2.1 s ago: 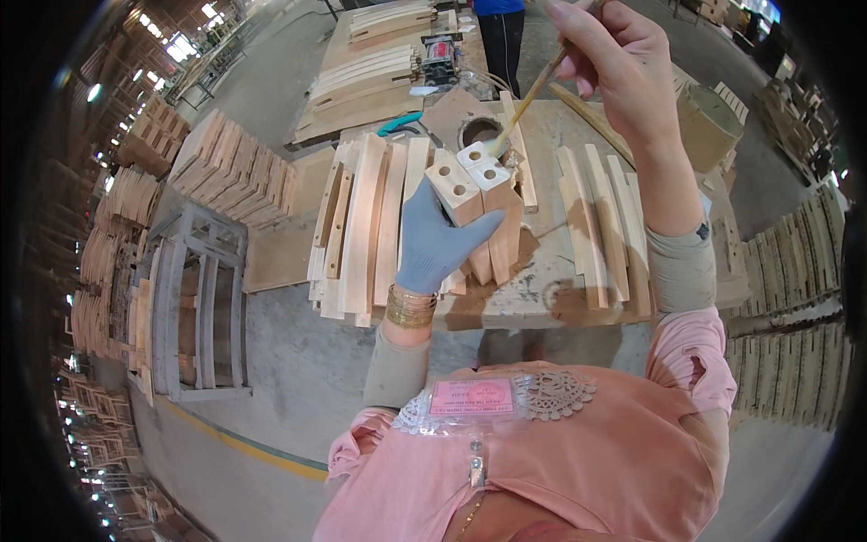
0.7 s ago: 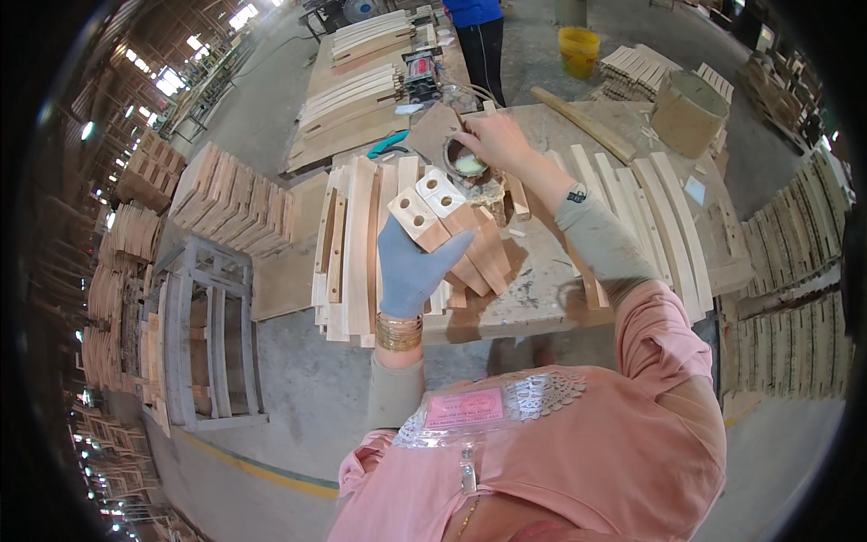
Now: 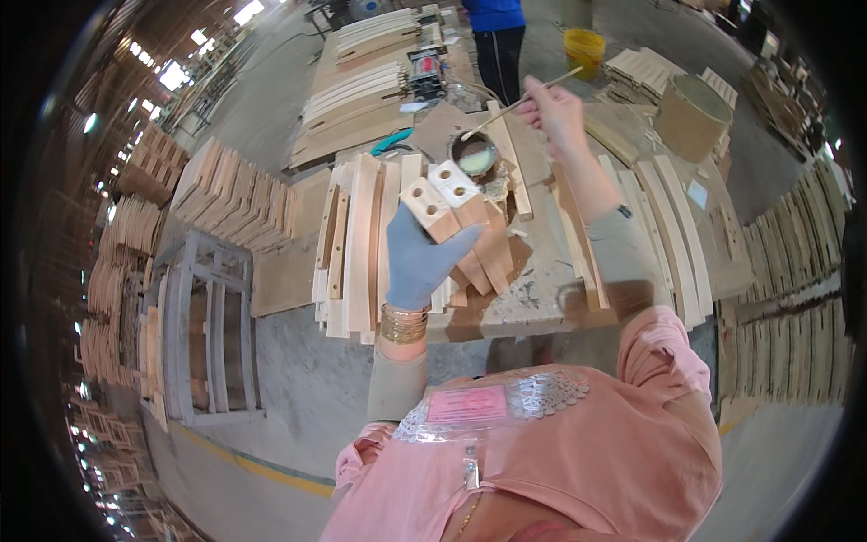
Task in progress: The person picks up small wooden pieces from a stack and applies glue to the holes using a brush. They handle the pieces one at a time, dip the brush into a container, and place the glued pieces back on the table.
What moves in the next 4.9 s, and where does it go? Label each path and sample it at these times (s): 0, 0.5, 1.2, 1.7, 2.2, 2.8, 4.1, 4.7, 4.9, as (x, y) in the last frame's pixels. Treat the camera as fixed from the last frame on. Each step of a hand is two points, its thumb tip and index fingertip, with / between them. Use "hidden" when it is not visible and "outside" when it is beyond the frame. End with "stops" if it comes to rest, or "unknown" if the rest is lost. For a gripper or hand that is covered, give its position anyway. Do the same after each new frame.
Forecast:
pair of drilled wooden legs: (458, 224) (472, 216) (470, 214) (455, 221) (441, 229) (452, 223) (471, 218) (445, 242) (436, 241)
long thin glue brush: (520, 103) (447, 99) (424, 102) (480, 108) (472, 117) (516, 111) (446, 115) (543, 74) (507, 112)
left hand: (476, 228)/(447, 192) (493, 223)/(461, 181) (493, 221)/(460, 177) (478, 228)/(448, 192) (459, 237)/(432, 202) (470, 230)/(443, 197) (493, 222)/(460, 180) (467, 255)/(433, 214) (458, 249)/(426, 211)
right hand: (528, 79)/(524, 95) (423, 52)/(448, 67) (394, 61)/(417, 66) (465, 105)/(482, 110) (460, 113)/(482, 116) (520, 87)/(519, 106) (419, 43)/(446, 75) (549, 50)/(543, 62) (530, 100)/(522, 102)

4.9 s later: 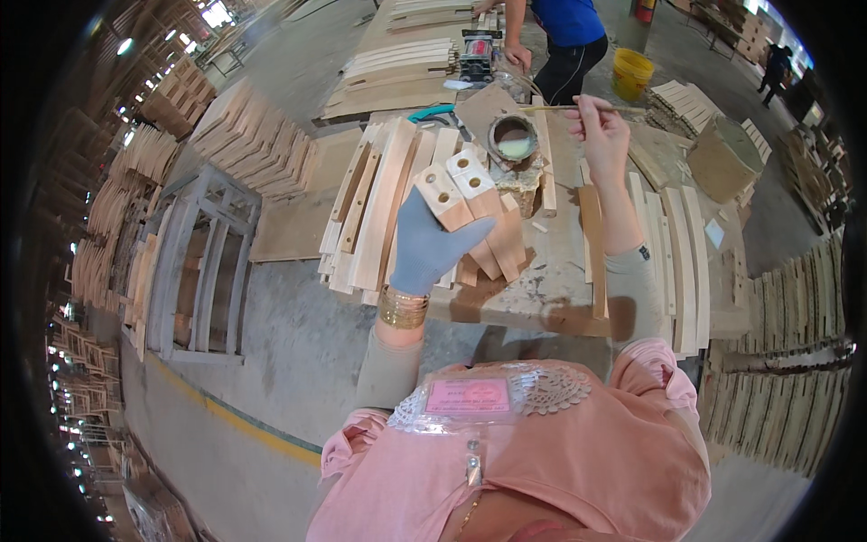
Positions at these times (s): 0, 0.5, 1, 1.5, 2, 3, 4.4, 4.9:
pair of drilled wooden legs: (469, 210) (497, 192) (500, 206) (523, 206) (523, 203) (319, 256) (327, 230) (346, 222)
long thin glue brush: (558, 106) (557, 158) (552, 164) (567, 172) (569, 153) (568, 124) (567, 148) (561, 146)
left hand: (489, 223)/(463, 180) (512, 202)/(472, 158) (511, 262)/(493, 216) (498, 268)/(510, 225) (512, 265)/(531, 221) (257, 275)/(263, 250) (262, 247)/(275, 219) (276, 236)/(290, 207)
right hand: (582, 100)/(574, 100) (534, 184)/(541, 157) (512, 203)/(538, 160) (512, 227)/(554, 167) (520, 201)/(557, 147) (570, 119)/(562, 112) (580, 143)/(569, 143) (576, 139)/(572, 147)

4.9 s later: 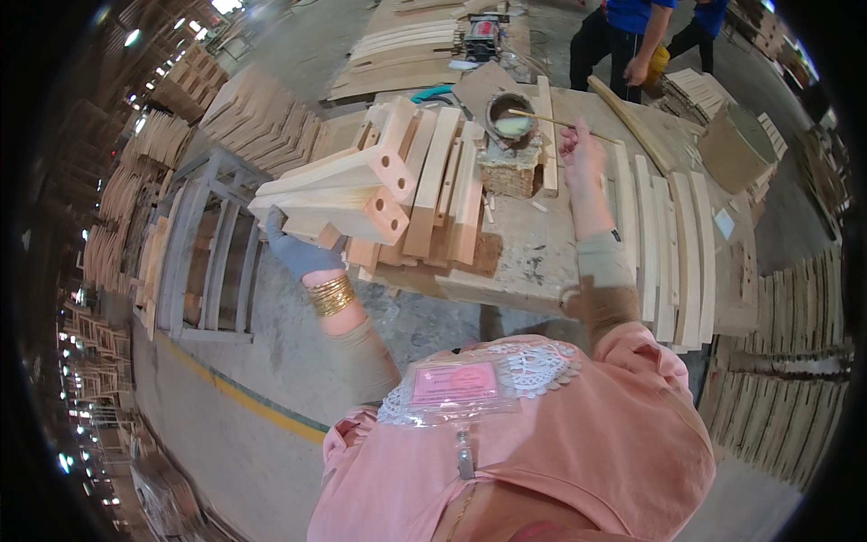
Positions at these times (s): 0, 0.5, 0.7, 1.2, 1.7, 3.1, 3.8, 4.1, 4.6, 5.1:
pair of drilled wooden legs: (341, 196) (346, 191) (347, 189) (345, 191) (345, 188) (353, 181) (360, 175) (365, 173) (365, 173) (358, 170)
long thin glue brush: (564, 125) (558, 122) (540, 136) (527, 137) (558, 111) (567, 134) (566, 108) (551, 141) (538, 149) (565, 126)
left hand: (272, 210)/(287, 182) (279, 205)/(293, 180) (279, 201)/(292, 177) (279, 201)/(291, 176) (279, 202)/(292, 177) (289, 194)/(306, 173) (294, 187)/(315, 169) (302, 184)/(319, 169) (299, 187)/(318, 170) (295, 184)/(316, 166)
right hand: (579, 118)/(575, 126) (587, 114)/(580, 111) (557, 130)/(557, 125) (520, 130)/(518, 125) (584, 101)/(572, 95) (578, 125)/(571, 128) (598, 97)/(588, 102) (564, 131)/(556, 129) (525, 144)/(520, 142) (589, 112)/(577, 109)

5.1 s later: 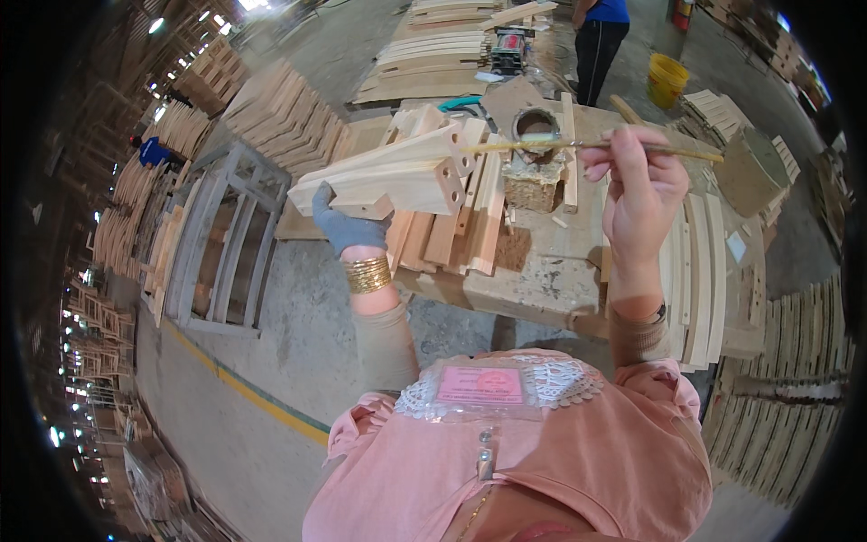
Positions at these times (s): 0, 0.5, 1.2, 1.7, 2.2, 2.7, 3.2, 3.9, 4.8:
pair of drilled wooden legs: (387, 173) (393, 174) (385, 174) (396, 166) (394, 167) (391, 170) (392, 167) (335, 212) (275, 273)
long thin glue brush: (596, 145) (579, 126) (579, 144) (604, 138) (597, 137) (582, 139) (592, 143) (607, 140) (587, 148)
left hand: (324, 183)/(345, 167) (328, 183)/(345, 168) (322, 185)/(339, 168) (331, 177)/(348, 163) (334, 177)/(352, 162) (329, 177)/(348, 161) (328, 176)/(346, 161) (279, 234)/(292, 214) (237, 307)/(240, 290)
right hand: (619, 133)/(607, 130) (575, 119)/(578, 127) (584, 134)/(579, 142) (615, 132)/(609, 135) (606, 128)/(597, 125) (574, 131)/(566, 127) (594, 130)/(585, 129) (617, 141)/(612, 137) (594, 153)/(593, 146)

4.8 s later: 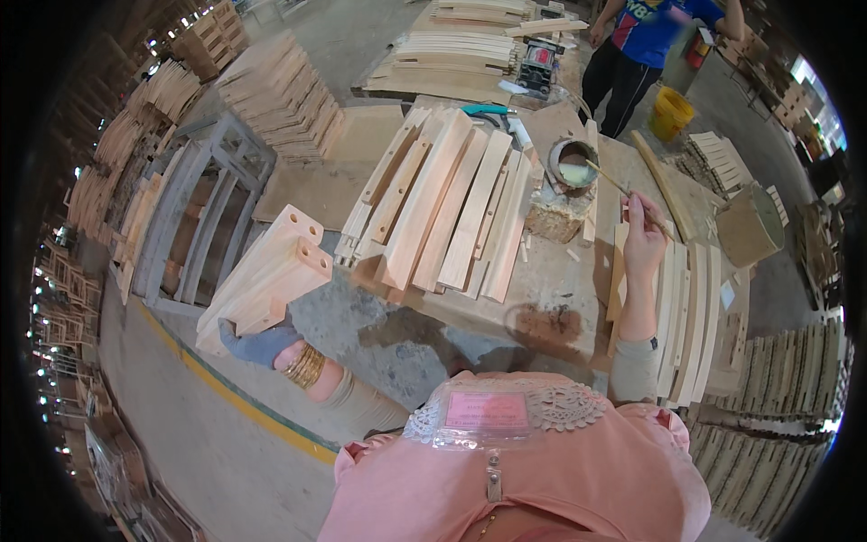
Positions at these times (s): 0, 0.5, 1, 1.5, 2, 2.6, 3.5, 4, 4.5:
pair of drilled wooden legs: (267, 280) (269, 279) (270, 275) (271, 263) (266, 265) (263, 273) (269, 269) (279, 267) (289, 262)
long thin glue brush: (626, 194) (622, 192) (620, 194) (619, 199) (619, 200) (611, 202) (612, 199) (609, 188) (603, 181)
left hand: (222, 319)/(225, 296) (222, 315)/(226, 293) (225, 308)/(229, 287) (225, 298)/(229, 273) (222, 298)/(227, 277) (219, 305)/(224, 283) (223, 301)/(228, 277) (228, 298)/(235, 273) (233, 297)/(238, 271)
right hand: (633, 201)/(631, 193) (627, 199)/(625, 191) (623, 199)/(622, 192) (617, 195)/(616, 190) (616, 195)/(615, 190) (611, 199)/(610, 194) (612, 199)/(610, 194) (608, 183)/(606, 183) (604, 176)/(600, 176)

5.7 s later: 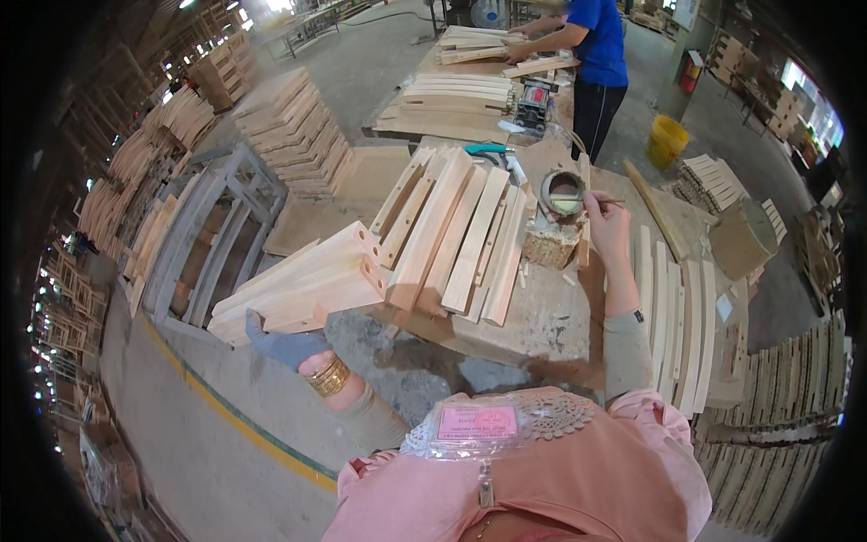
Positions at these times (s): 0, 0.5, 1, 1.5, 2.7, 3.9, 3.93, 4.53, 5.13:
pair of drilled wooden legs: (305, 287) (311, 281) (316, 277) (355, 251) (398, 227) (405, 214) (405, 214) (407, 208) (409, 208)
long thin glue brush: (588, 201) (586, 203) (585, 198) (589, 191) (616, 206) (604, 262) (604, 262) (613, 265) (614, 266)
left hand: (252, 313)/(258, 288) (259, 305)/(264, 281) (260, 302)/(266, 282) (291, 265)/(299, 245) (338, 226)/(348, 208) (340, 217)/(357, 199) (340, 218)/(357, 199) (340, 210)/(360, 192) (342, 209)/(360, 193)
right hand: (588, 196)/(587, 198) (589, 199)/(588, 202) (589, 194)/(590, 199) (587, 187)/(589, 195) (645, 209)/(637, 209) (602, 258)/(592, 254) (602, 259)/(592, 255) (611, 263)/(604, 257) (617, 261)/(605, 257)

